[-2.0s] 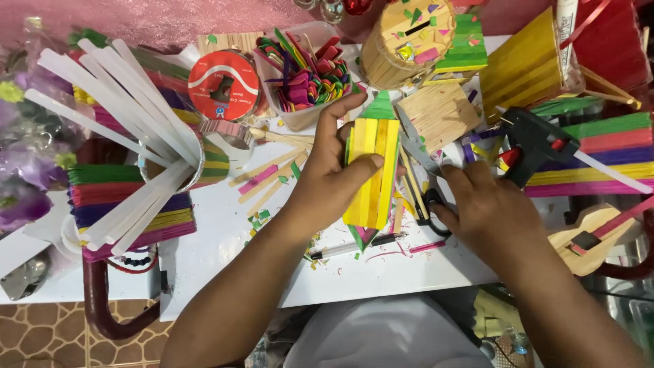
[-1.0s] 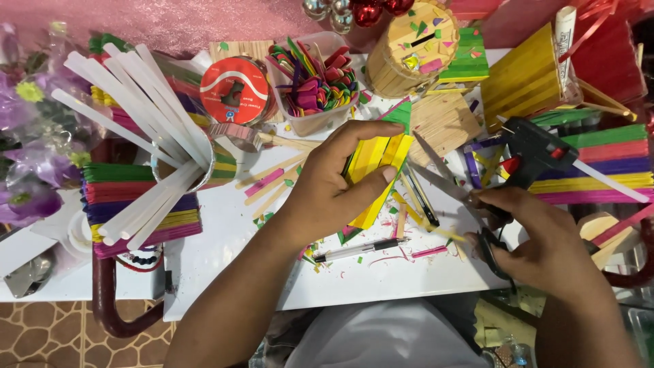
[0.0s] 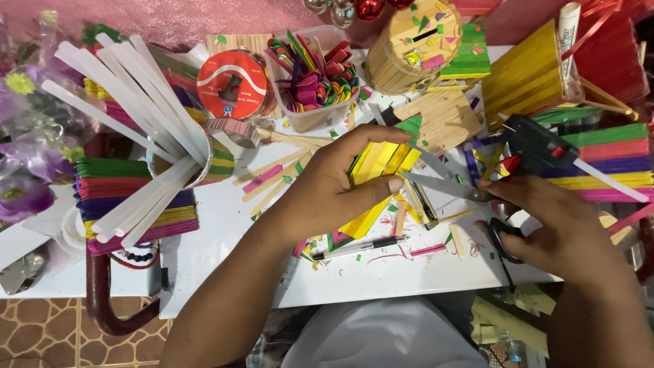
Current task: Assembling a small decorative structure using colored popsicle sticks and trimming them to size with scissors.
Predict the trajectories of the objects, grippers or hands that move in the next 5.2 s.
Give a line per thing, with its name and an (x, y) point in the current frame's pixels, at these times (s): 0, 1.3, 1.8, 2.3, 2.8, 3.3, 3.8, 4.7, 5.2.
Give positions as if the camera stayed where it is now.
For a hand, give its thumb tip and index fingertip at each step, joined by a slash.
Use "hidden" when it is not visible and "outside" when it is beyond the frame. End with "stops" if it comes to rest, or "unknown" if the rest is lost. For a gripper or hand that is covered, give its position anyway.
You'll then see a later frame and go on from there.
yellow, green and pink popsicle-stick boat: (376, 180) (383, 184) (387, 173) (391, 151) (401, 143) (405, 146) (403, 148) (404, 151) (407, 151)
black-handled scissors: (474, 194) (465, 198) (459, 197) (442, 191) (432, 194) (431, 194) (428, 193) (433, 203) (497, 182)
left hand: (399, 180)/(408, 140) (405, 188)/(415, 136) (406, 180)/(391, 137) (416, 170)/(399, 157) (415, 166)/(403, 173) (414, 168)/(404, 174) (416, 172)/(405, 176) (418, 166)/(406, 188) (420, 174)/(412, 170)
right hand: (498, 235)/(490, 190) (490, 231)/(480, 191) (481, 231)/(472, 187) (454, 229)/(459, 194) (434, 236)/(451, 195) (425, 239)/(434, 195) (428, 236)/(443, 195) (422, 246)/(430, 206) (454, 222)/(467, 188)

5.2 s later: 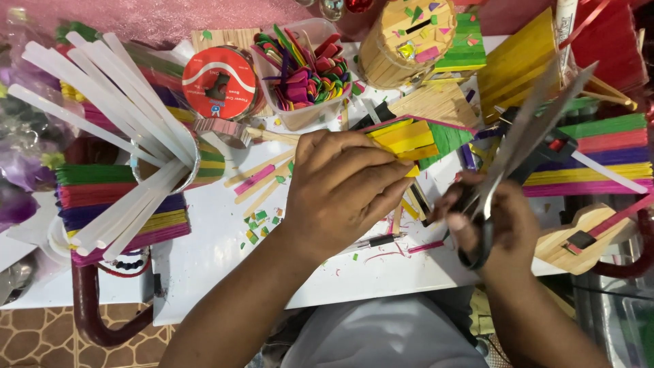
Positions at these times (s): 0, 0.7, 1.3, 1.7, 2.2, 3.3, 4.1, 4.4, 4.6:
yellow, green and pink popsicle-stick boat: (401, 148) (411, 159) (411, 166) (405, 167) (407, 159) (402, 168) (392, 156) (382, 142) (384, 140)
black-handled scissors: (494, 178) (504, 137) (486, 141) (475, 148) (492, 143) (482, 153) (491, 157) (437, 194) (440, 196)
left hand: (414, 172)/(405, 168) (425, 192)/(428, 185) (410, 173)/(428, 166) (407, 175)/(425, 165) (413, 172)/(407, 164) (402, 175)/(395, 173) (392, 163)/(395, 161) (381, 152)/(376, 163) (381, 151)/(373, 165)
right hand: (450, 220)/(463, 184) (448, 182)/(466, 143) (433, 186)/(458, 155) (425, 185)/(449, 130) (432, 182)/(464, 140) (421, 189)/(454, 149) (452, 201)/(484, 152) (428, 243)/(456, 191) (440, 238)/(459, 190)

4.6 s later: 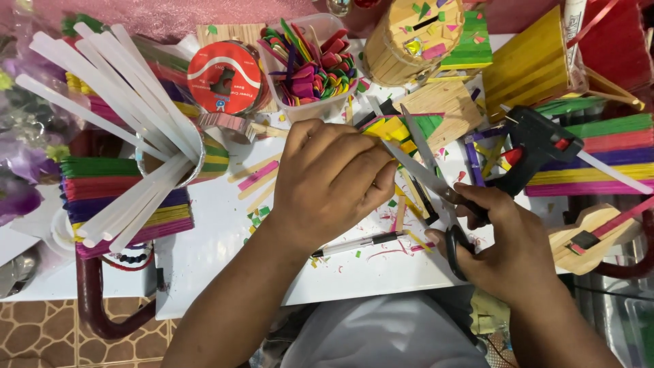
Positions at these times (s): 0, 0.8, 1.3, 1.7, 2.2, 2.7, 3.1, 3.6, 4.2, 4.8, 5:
yellow, green and pink popsicle-stick boat: (390, 136) (391, 139) (394, 140) (399, 144) (396, 148) (397, 150) (395, 148) (411, 158) (413, 177) (406, 167) (402, 163)
black-handled scissors: (445, 194) (451, 199) (444, 199) (432, 193) (440, 202) (440, 203) (441, 202) (504, 139) (525, 141) (540, 132) (531, 133)
left hand: (388, 148)/(379, 162) (390, 153)/(382, 169) (396, 157)/(380, 174) (408, 165)/(401, 176) (410, 168)/(403, 175) (408, 168)/(404, 173) (410, 167)/(401, 174) (417, 180)/(417, 181) (418, 187)/(415, 124) (408, 171)/(410, 134) (404, 168)/(404, 129)
right hand: (443, 236)/(464, 188) (445, 236)/(467, 192) (452, 239)/(461, 193) (436, 250)/(450, 201) (442, 257)/(448, 210) (443, 257)/(449, 213) (439, 253)/(451, 216) (439, 191)/(478, 158) (455, 183)/(500, 153) (467, 171)/(518, 142) (463, 172)/(515, 147)

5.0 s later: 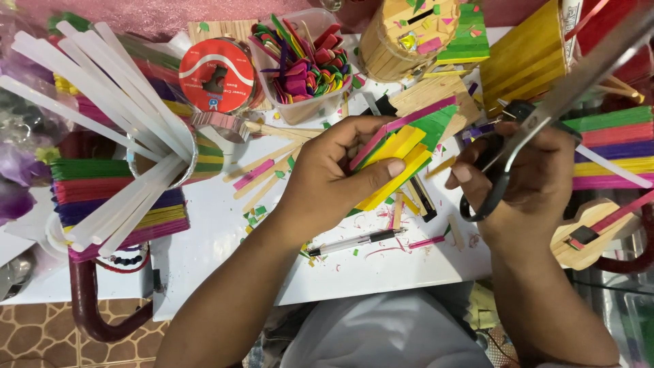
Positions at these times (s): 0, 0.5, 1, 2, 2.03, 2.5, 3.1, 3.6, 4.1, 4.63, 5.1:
yellow, green and pink popsicle-stick boat: (398, 160) (394, 158) (401, 161) (403, 176) (402, 176) (402, 179) (394, 173) (393, 178) (392, 184) stops
black-handled scissors: (528, 128) (519, 126) (496, 130) (508, 127) (507, 127) (500, 131) (468, 186) (464, 192) (465, 192) (460, 198) (459, 196)
left hand: (399, 166)/(398, 125) (400, 161)/(391, 126) (405, 168)/(395, 130) (410, 184)/(406, 148) (409, 182)/(405, 149) (407, 180)/(411, 144) (398, 167)/(396, 135) (399, 174)/(396, 141) (395, 178)/(393, 144) (402, 182)/(396, 150) (404, 183)/(397, 151)
right hand: (459, 168)/(512, 142) (450, 180)/(488, 142) (438, 173)/(481, 143) (444, 174)/(488, 142) (444, 174)/(488, 142) (445, 179)/(487, 146) (455, 234)/(479, 186) (476, 235)/(480, 186) (495, 220)/(487, 181) (476, 242)/(479, 200) (481, 233)/(481, 199)

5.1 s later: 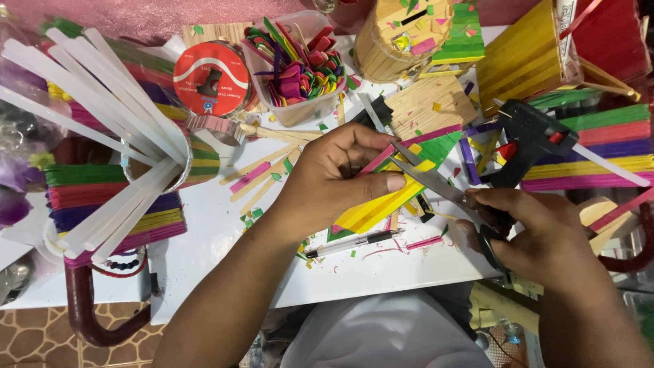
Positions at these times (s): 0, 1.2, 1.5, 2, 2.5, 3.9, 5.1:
yellow, green and pink popsicle-stick boat: (390, 186) (411, 185) (411, 187) (412, 187) (407, 188) (417, 175) (402, 175)
black-handled scissors: (456, 196) (499, 148) (489, 143) (481, 152) (475, 150) (513, 123) (457, 191)
left hand: (399, 184)/(392, 152) (414, 180)/(423, 146) (411, 181)/(425, 154) (411, 185)/(411, 162) (411, 189)/(400, 166) (406, 176)/(404, 175) (401, 180)/(398, 176)
right hand: (479, 232)/(478, 199) (449, 203)/(489, 161) (441, 192)/(480, 156) (436, 193)/(477, 159) (433, 196)/(468, 159) (454, 173)/(500, 142) (451, 239)/(469, 192)

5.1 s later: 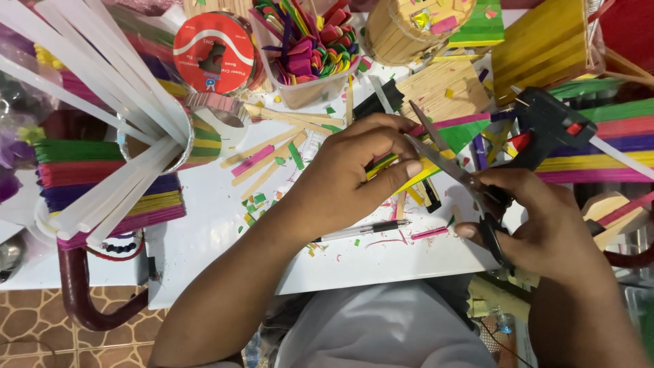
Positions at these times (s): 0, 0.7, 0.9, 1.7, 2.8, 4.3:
yellow, green and pink popsicle-stick boat: (417, 162) (424, 173) (422, 172) (417, 176) (392, 154) (393, 153)
black-handled scissors: (469, 181) (531, 133) (511, 135) (502, 135) (471, 94) (457, 118)
left hand: (416, 167)/(412, 163) (418, 167)/(409, 160) (418, 162)/(401, 156) (423, 171)/(429, 132) (399, 139)/(386, 106) (409, 149)/(396, 130)
right hand: (460, 230)/(482, 182) (477, 194)/(512, 151) (457, 188)/(501, 150) (454, 185)/(494, 148) (431, 139)/(466, 105) (418, 155)/(449, 115)

